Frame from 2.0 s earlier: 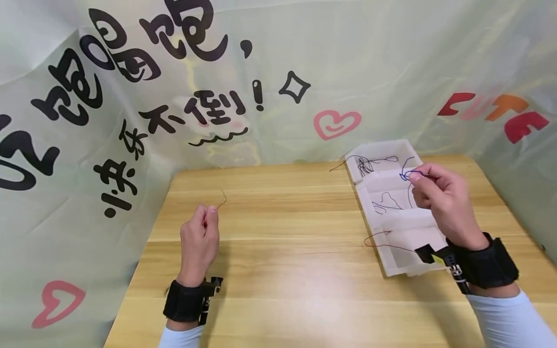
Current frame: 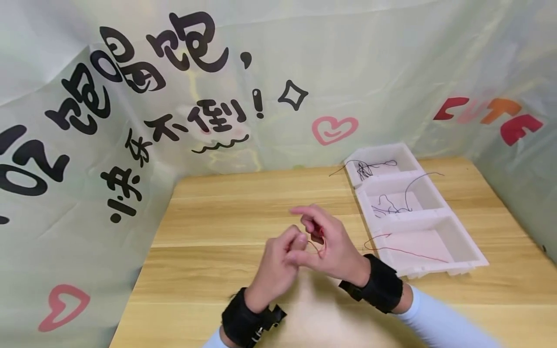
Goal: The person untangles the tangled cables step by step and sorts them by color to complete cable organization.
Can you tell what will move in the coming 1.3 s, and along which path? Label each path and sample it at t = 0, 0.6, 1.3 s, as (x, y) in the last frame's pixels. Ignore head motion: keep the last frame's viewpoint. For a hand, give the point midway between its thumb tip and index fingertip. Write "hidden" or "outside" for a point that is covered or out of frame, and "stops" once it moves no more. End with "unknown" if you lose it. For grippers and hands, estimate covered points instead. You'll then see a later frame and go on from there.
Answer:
thin red cable: (319, 242) (367, 210) hidden
left hand: (306, 243) (284, 229) unknown
right hand: (298, 231) (355, 213) unknown

